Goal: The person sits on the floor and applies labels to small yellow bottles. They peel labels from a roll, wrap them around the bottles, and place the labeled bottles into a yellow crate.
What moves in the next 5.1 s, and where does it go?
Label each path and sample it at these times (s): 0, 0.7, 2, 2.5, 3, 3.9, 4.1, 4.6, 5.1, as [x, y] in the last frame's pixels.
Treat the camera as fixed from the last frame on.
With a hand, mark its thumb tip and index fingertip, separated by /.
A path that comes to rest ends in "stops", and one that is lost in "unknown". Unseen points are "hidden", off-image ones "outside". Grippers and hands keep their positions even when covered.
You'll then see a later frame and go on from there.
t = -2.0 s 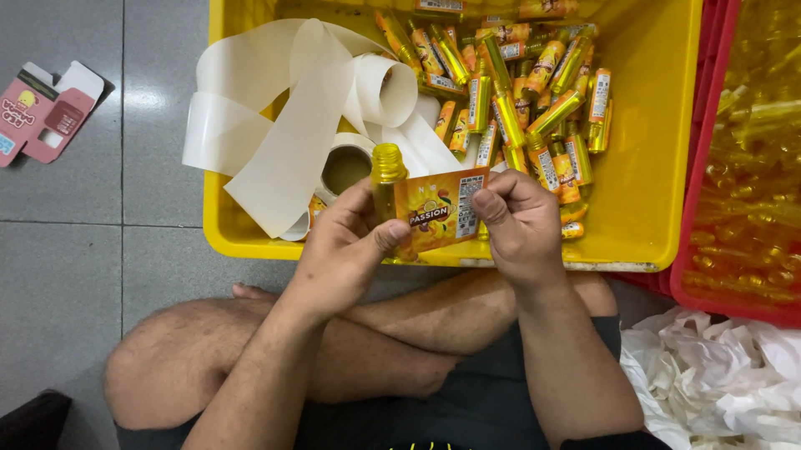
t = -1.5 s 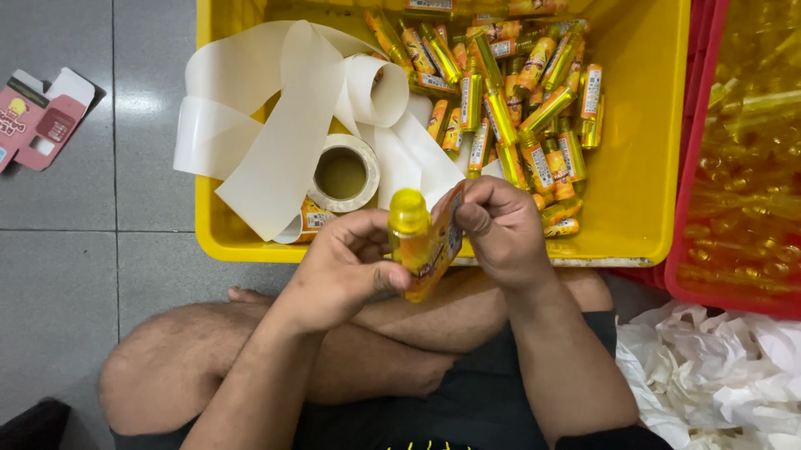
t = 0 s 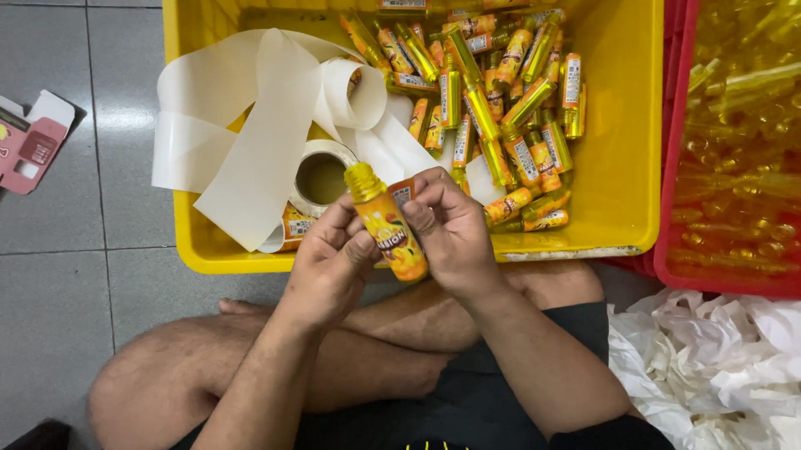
small yellow bottle: [386, 222] [349, 209] hidden hidden hidden hidden hidden hidden hidden
orange Passion label: [396, 234] [364, 217] hidden hidden hidden hidden hidden hidden hidden
label roll with long backing strip: [320, 160] [320, 160] [305, 131] [409, 180] [397, 165] [292, 194] [319, 181] [272, 252] [307, 180]
left hand: [370, 234]/[382, 190] [355, 213]/[348, 190] [138, 226]/[55, 185] [363, 276]/[356, 201] [220, 270]/[219, 261] outside [1, 339]/outside [24, 349]/outside outside
right hand: [408, 203]/[412, 223] [381, 235]/[386, 201] [309, 192]/[308, 184] unknown

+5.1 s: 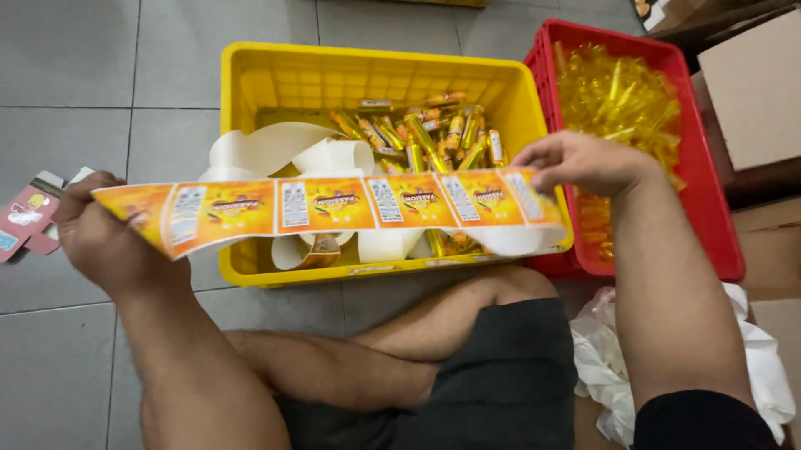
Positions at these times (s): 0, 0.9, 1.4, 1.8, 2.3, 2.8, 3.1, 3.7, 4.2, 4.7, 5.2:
label roll with long backing strip: [338, 206] [344, 199] [319, 223] [309, 227] stops
orange Passion label: hidden [401, 204] [380, 215] [424, 180] [403, 197] [612, 186] [644, 177] [610, 166] [619, 161] [497, 163] [411, 204]
small yellow bottle: hidden hidden hidden hidden hidden hidden hidden hidden [611, 152] [393, 159] [348, 202]
left hand: [113, 206]/[111, 188] [392, 218]/[389, 209] [388, 233]/[396, 223] [342, 230]/[333, 199] [385, 202]/[360, 167] [571, 199]/[555, 161] [611, 196]/[619, 177] [605, 198]/[610, 186] [582, 157]/[582, 167] [396, 201]/[399, 159] [340, 215]/[335, 183]
right hand: [539, 189]/[514, 174] [402, 225]/[412, 201] [396, 223]/[386, 211] [445, 170]/[436, 172] [426, 230]/[431, 198] [615, 194]/[606, 201] [614, 211]/[659, 185] [600, 208]/[623, 168] [575, 188]/[645, 154] [504, 173]/[498, 166] [415, 203]/[421, 214]

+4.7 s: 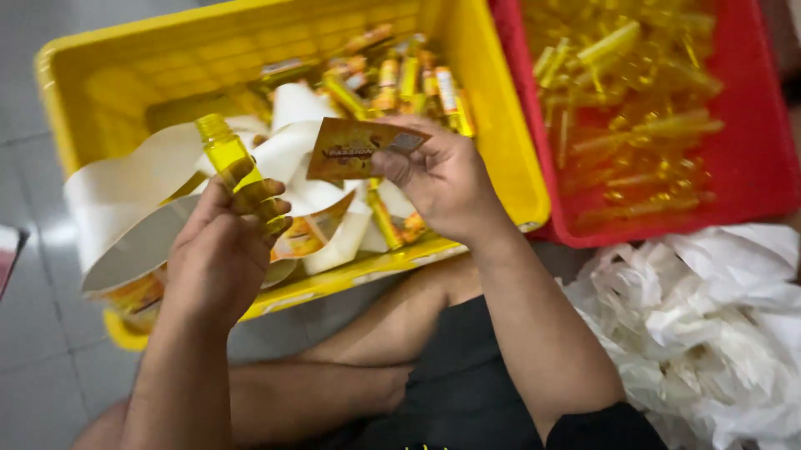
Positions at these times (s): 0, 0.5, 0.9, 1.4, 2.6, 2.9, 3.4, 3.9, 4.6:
orange Passion label: [360, 150] [287, 227] [306, 251] [287, 259] [273, 263] [273, 264] [277, 259] stops
small yellow bottle: [238, 171] [238, 223] [242, 243] [223, 251] [240, 255] [240, 255] [247, 256] [248, 253] [237, 255]
left hand: [256, 226]/[251, 165] [210, 250]/[202, 206] [182, 251]/[216, 213] [157, 243]/[203, 198] [170, 258]/[218, 213] [173, 259]/[217, 211] [265, 297]/[235, 219] [263, 298]/[220, 223] [226, 274]/[234, 230]
right hand: [371, 165]/[367, 151] [267, 231]/[283, 241] [290, 238]/[297, 244] [269, 245]/[272, 249] [254, 254]/[264, 255] [255, 255]/[261, 252] [277, 232]/[282, 246] [273, 219]/[294, 246] [274, 225]/[298, 248]

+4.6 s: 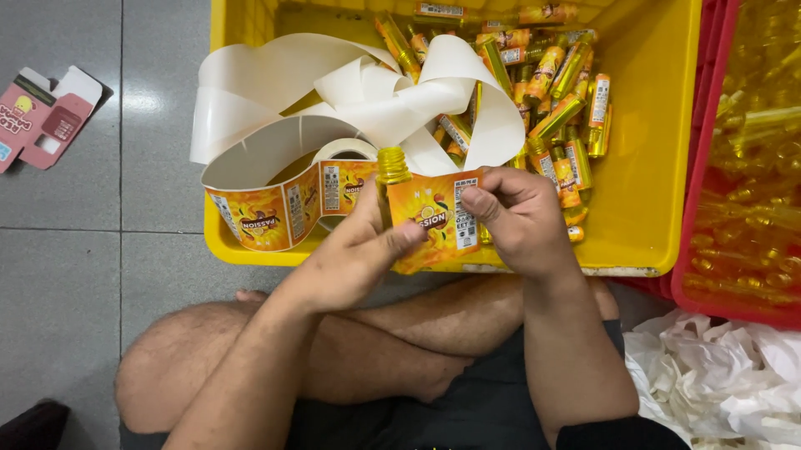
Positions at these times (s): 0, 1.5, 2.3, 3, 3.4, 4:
orange Passion label: [433, 221] [442, 242] [425, 222] [494, 114] [534, 52] [534, 52]
small yellow bottle: [398, 204] [436, 231] [416, 214] [549, 61] [534, 52] [534, 52]
orange Passion label: hidden hidden hidden hidden [456, 184] [419, 189]
left hand: [421, 230]/[425, 180] [432, 270]/[441, 194] [421, 248]/[419, 178] [420, 210]/[409, 144] [426, 198]/[436, 169] [401, 202]/[416, 201]
right hand: [465, 191]/[478, 225] [464, 199]/[460, 224] [417, 223]/[435, 189] [542, 134]/[570, 104] [489, 166]/[487, 157] [422, 197]/[415, 187]

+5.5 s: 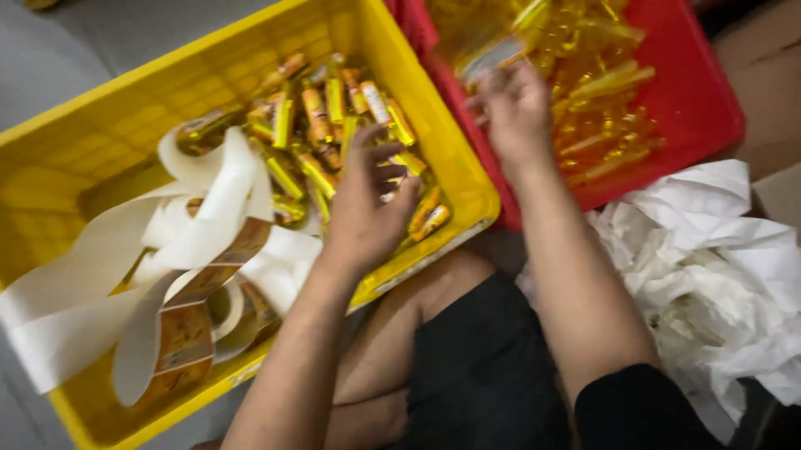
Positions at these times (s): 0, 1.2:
orange Passion label: [482, 44] [323, 133]
left hand: [413, 186]/[377, 129] [296, 235]/[278, 228]
right hand: [481, 82]/[489, 73] [358, 209]/[355, 129]

